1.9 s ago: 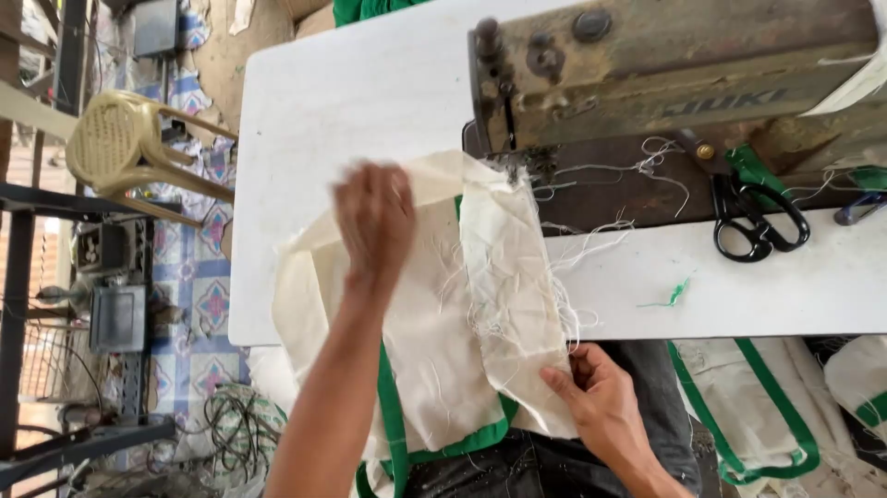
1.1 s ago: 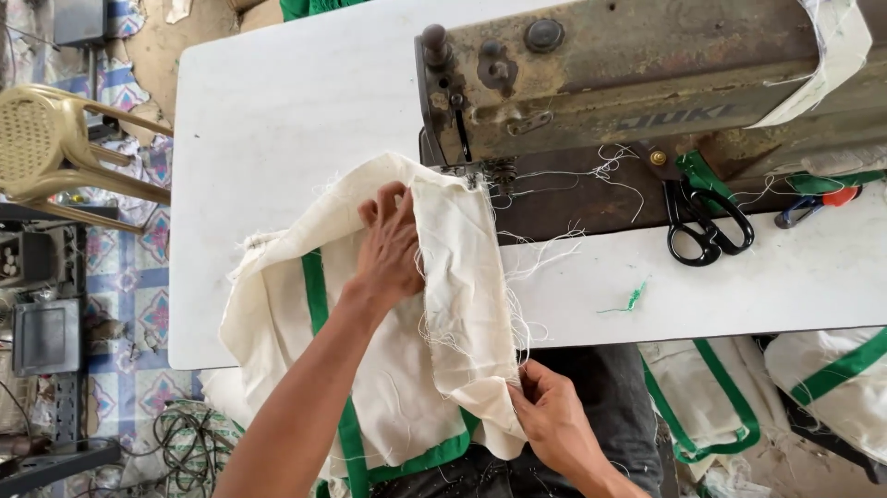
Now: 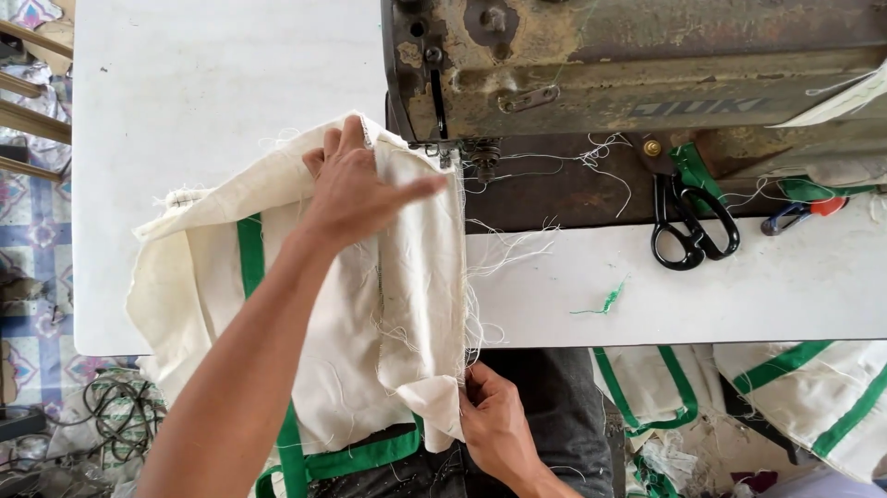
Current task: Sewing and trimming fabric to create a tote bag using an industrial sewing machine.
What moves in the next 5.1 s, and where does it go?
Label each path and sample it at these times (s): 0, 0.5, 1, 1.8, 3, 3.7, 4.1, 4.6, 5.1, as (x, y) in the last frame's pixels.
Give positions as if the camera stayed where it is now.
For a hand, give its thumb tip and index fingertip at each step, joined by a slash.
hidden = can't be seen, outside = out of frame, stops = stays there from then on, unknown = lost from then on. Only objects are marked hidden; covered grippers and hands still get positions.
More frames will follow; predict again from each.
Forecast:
cream tote bag with green straps: (312, 297) (315, 293) (316, 287) (333, 294) (347, 335) (329, 353) (305, 333) (317, 285) (314, 290)
left hand: (444, 182)/(386, 214) (432, 173)/(393, 191) (431, 158)/(382, 184) (442, 441)/(454, 404) (461, 472)/(464, 474) (467, 481)/outside (401, 271)/(389, 216) (413, 349)/(372, 346) (400, 405)/(369, 405)
right hand: (443, 385)/(441, 396) (446, 393)/(461, 408) (450, 384)/(461, 395) (459, 417)/(477, 438) (491, 436)/(484, 434) (490, 497)/(480, 488) (479, 490)/(466, 480) (462, 458)/(458, 451) (463, 456)/(452, 449)

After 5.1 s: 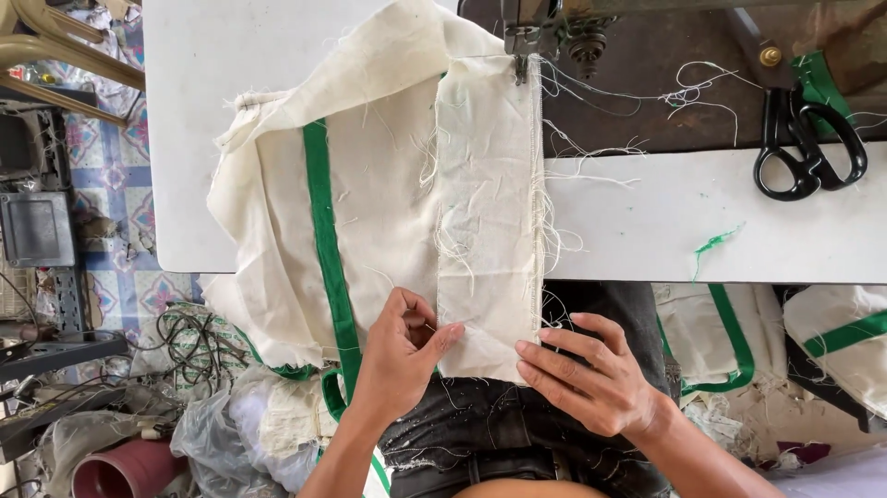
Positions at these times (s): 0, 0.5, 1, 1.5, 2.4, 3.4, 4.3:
cream tote bag with green straps: (381, 205) (380, 200) (373, 187) (355, 150) (358, 102) (359, 71) (357, 50)
left hand: (462, 325)/(431, 324) (476, 298)/(458, 286) (507, 237)/(533, 178) (497, 182)/(524, 131) (500, 182)/(530, 139) (503, 193)/(533, 139) (506, 183)/(502, 176)
right hand: (530, 373)/(519, 366) (521, 358)/(516, 354) (509, 357)/(506, 354) (503, 303)/(503, 304) (513, 251)/(508, 249) (524, 212)/(510, 214) (514, 168)/(510, 169)

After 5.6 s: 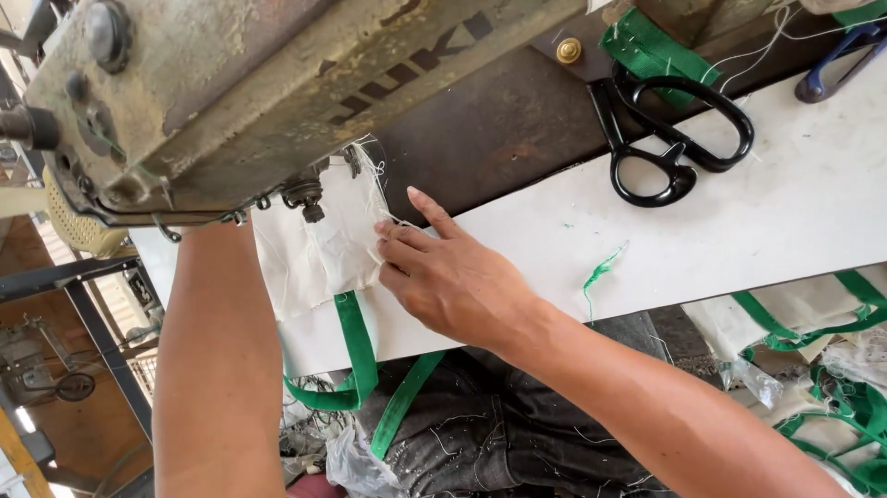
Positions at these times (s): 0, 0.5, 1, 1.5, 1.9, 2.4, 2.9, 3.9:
cream tote bag with green straps: (298, 242) (199, 229) (192, 268) (193, 239) (181, 235) (171, 242) (175, 232) (152, 199)
left hand: (379, 145)/(376, 141) (277, 191)/(270, 186) (257, 214)/(253, 209) (282, 218)/(234, 172) (346, 296)/(343, 265) (317, 294)/(322, 277) (317, 297)/(329, 285) (302, 262)/(308, 246)
right hand: (397, 271)/(400, 277) (361, 301)/(357, 294) (344, 319)/(332, 310) (348, 324)/(338, 300) (351, 337)/(353, 296) (352, 372)/(337, 282) (365, 333)/(313, 234) (351, 343)/(320, 263)

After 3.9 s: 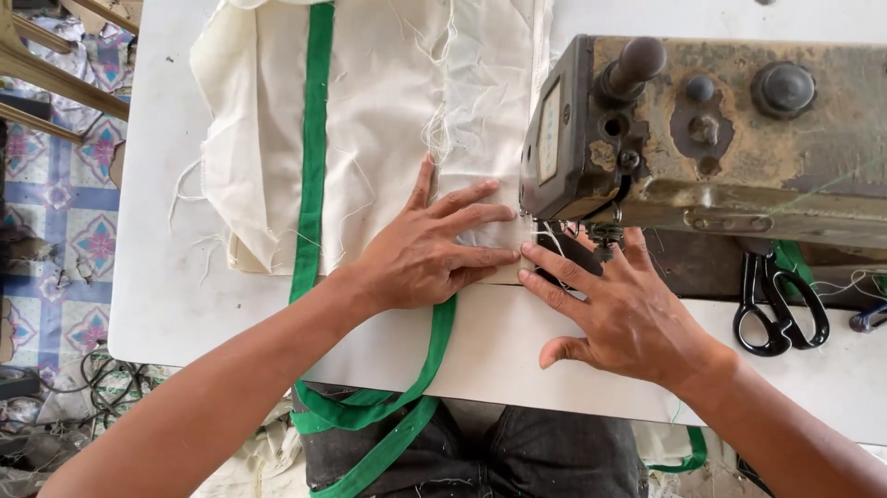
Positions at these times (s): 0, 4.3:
cream tote bag with green straps: (374, 125) (214, 161)
left hand: (498, 265)/(520, 254) (382, 206)/(354, 142)
right hand: (536, 364)/(522, 275) (734, 335)/(739, 307)

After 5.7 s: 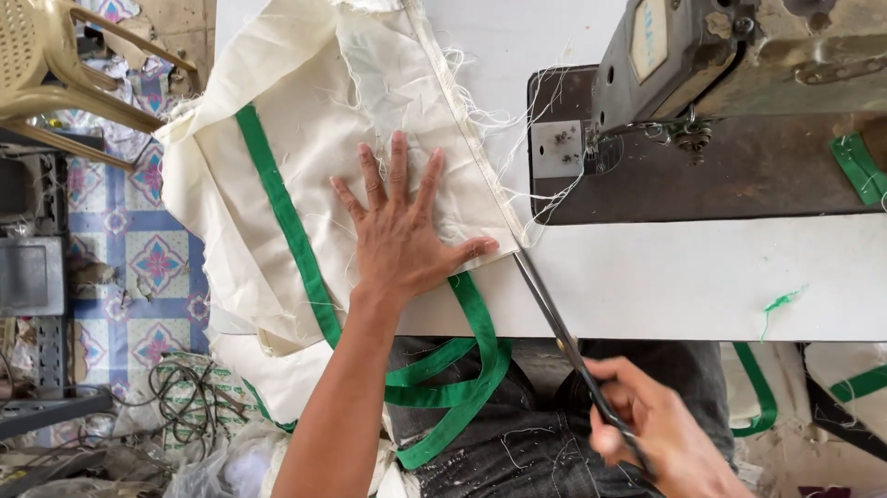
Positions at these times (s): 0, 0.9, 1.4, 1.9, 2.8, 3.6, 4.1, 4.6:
cream tote bag with green straps: (333, 173) (354, 177) (379, 199) (393, 230) (406, 261) (409, 301) (421, 337) (423, 355)
black-handled scissors: (582, 367) (572, 341) (579, 353) (576, 353) (570, 349) (563, 344) (568, 337) (569, 336)
left hand: (495, 246)/(440, 147) (515, 277)/(462, 170) (532, 308)/(480, 199) (548, 352)/(500, 239) (560, 396)/(517, 282) (509, 254)/(491, 201) (526, 298)/(506, 243) (531, 330)/(514, 275)
right hand: (585, 426)/(581, 374) (541, 414)/(580, 343) (552, 425)/(583, 357) (547, 426)/(580, 357) (539, 418)/(578, 356) (528, 412)/(570, 354) (529, 411)/(574, 355) (533, 406)/(574, 351)

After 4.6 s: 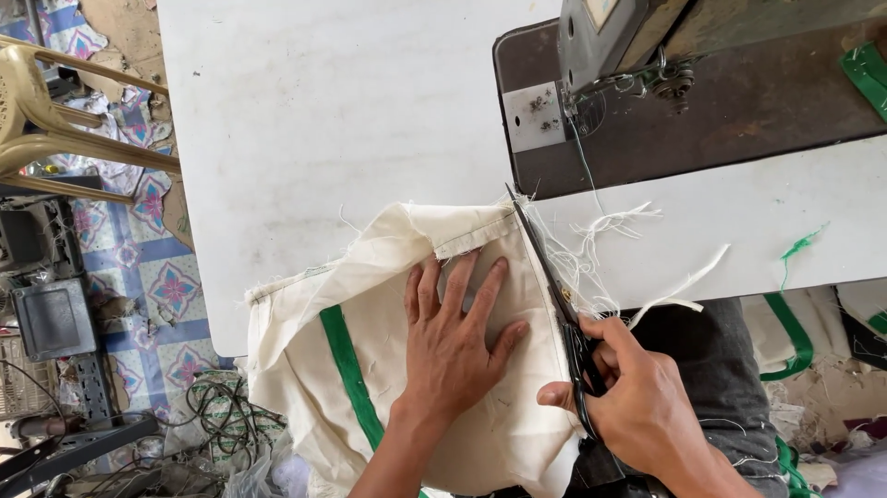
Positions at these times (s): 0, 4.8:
cream tote bag with green straps: (416, 360) (332, 251)
black-handled scissors: (568, 318) (579, 350)
left hand: (525, 318)/(500, 263) (440, 247)/(381, 203)
right hand: (540, 395)/(578, 330) (599, 421)/(586, 343)

